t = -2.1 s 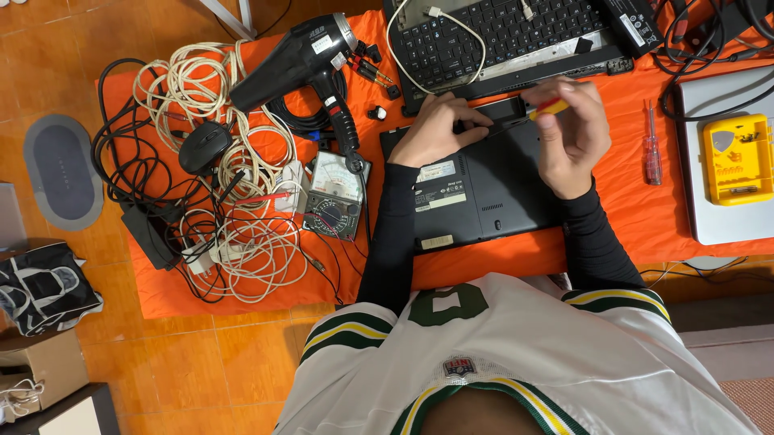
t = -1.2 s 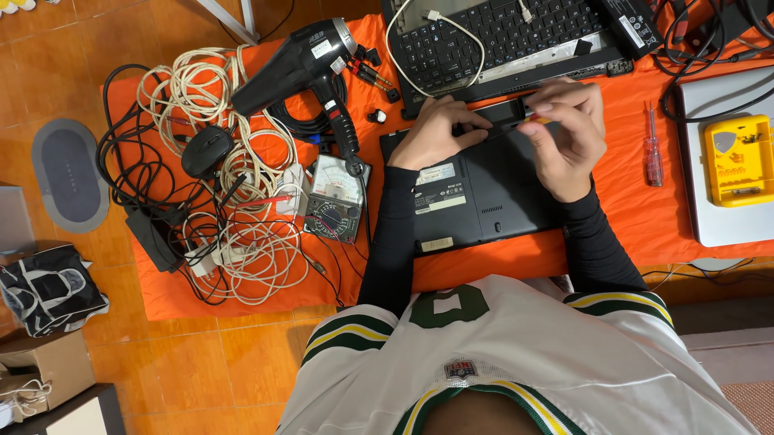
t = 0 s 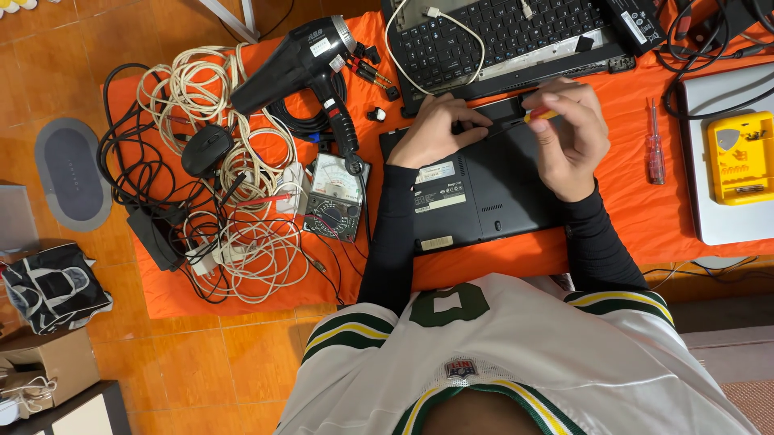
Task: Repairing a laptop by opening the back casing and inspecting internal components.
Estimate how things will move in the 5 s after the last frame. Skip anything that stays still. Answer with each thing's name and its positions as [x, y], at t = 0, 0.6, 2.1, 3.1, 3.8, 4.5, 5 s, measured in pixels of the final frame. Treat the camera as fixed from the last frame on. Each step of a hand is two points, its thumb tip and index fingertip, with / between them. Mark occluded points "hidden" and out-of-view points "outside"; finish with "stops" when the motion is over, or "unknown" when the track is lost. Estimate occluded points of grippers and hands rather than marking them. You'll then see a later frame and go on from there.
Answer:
yellow-handled screwdriver: [530, 118] [526, 120] [513, 123] [485, 115] [488, 102] [489, 94] [488, 94]
left hand: [485, 136]/[487, 127] [484, 136]/[487, 126] [478, 133]/[481, 123] [487, 120]/[482, 99] [480, 119]/[479, 97] [478, 112]/[469, 98] [481, 111]/[468, 98]
right hand: [528, 117]/[543, 95] [520, 124]/[540, 101] [506, 128]/[518, 114] [487, 134]/[469, 116] [494, 108]/[469, 100] [484, 107]/[462, 95] [483, 108]/[460, 95]

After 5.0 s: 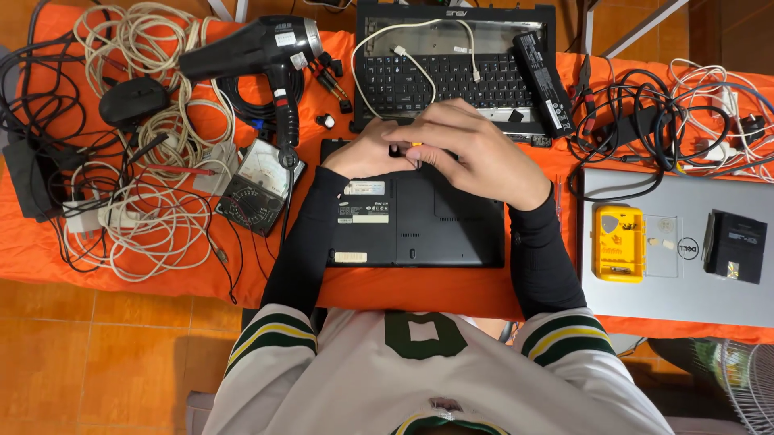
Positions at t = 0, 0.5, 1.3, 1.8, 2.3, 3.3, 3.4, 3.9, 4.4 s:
yellow-handled screwdriver: [415, 145] [422, 149] [423, 141] [426, 142] [429, 141] [433, 137] [433, 137] [431, 139] [433, 144]
left hand: [416, 166]/[408, 152] [418, 168]/[413, 153] [419, 169]/[414, 162] [420, 169]/[414, 158] [421, 171]/[418, 162] stops
right hand: [409, 155]/[391, 138] [414, 164]/[402, 147] [415, 152]/[397, 130] [419, 156]/[401, 137] [418, 157]/[404, 132] [426, 148]/[409, 126] [423, 150]/[407, 124] [425, 149]/[406, 126] [426, 155]/[408, 135]

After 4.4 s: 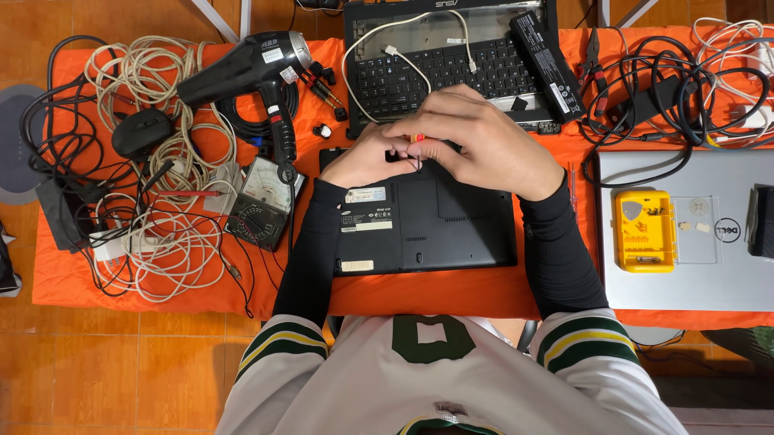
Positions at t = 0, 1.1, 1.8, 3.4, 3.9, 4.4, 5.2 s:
yellow-handled screwdriver: [420, 141] [413, 143] [415, 142] [420, 145] [422, 168] [507, 148] [595, 126]
left hand: [417, 168]/[410, 160] [415, 169]/[413, 160] [415, 167]/[417, 160] [417, 171]/[421, 162] [418, 176]/[422, 170] unknown
right hand: [413, 153]/[392, 134] [410, 153]/[394, 136] [414, 149]/[391, 131] [430, 144]/[394, 121] [447, 140]/[430, 141] [600, 170]/[611, 179] [557, 187]/[558, 173]

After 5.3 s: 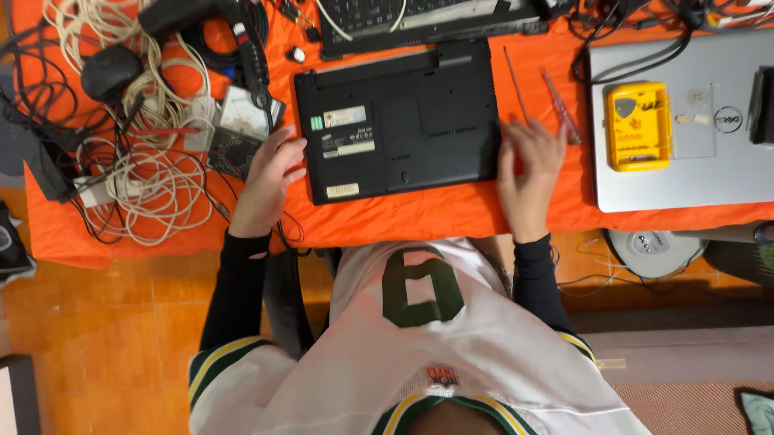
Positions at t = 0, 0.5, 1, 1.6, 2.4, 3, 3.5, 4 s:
black Samsung laptop: [399, 122] [401, 122] [391, 143] [415, 126] [434, 114] [396, 110] [389, 127] [401, 134]
left hand: [293, 143]/[291, 127] [307, 106]/[311, 116] [337, 154]/[334, 135] [363, 193]/[347, 181] [380, 202]/[408, 208] [343, 183]/[328, 163] [324, 150]/[307, 121] [321, 142]/[323, 117]
right hand: [509, 146]/[509, 130] [494, 150]/[489, 130] [495, 158]/[489, 139] [487, 96]/[449, 76] [472, 124]/[451, 112] [506, 102]/[485, 99] [509, 105]/[519, 148] [488, 116]/[505, 147]

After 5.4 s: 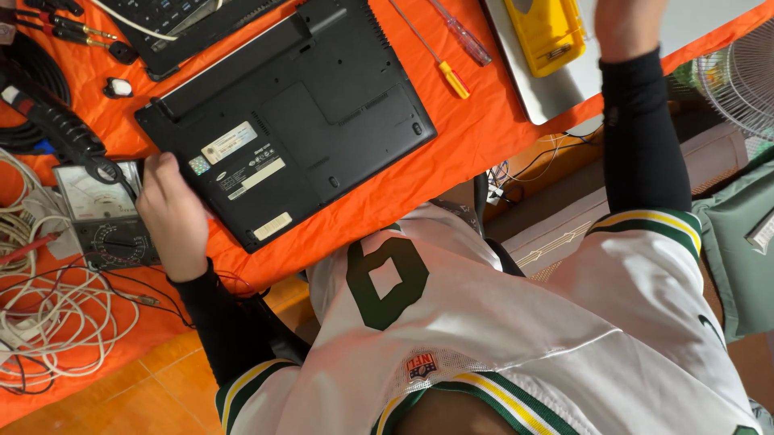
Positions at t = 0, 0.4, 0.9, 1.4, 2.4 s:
black Samsung laptop: [288, 118] [288, 118] [288, 130] [279, 134] [279, 133]
left hand: [162, 155]/[185, 157] [154, 168]/[144, 163] [175, 209]/[150, 178] [168, 221]/[148, 183] [212, 142]/[166, 111]

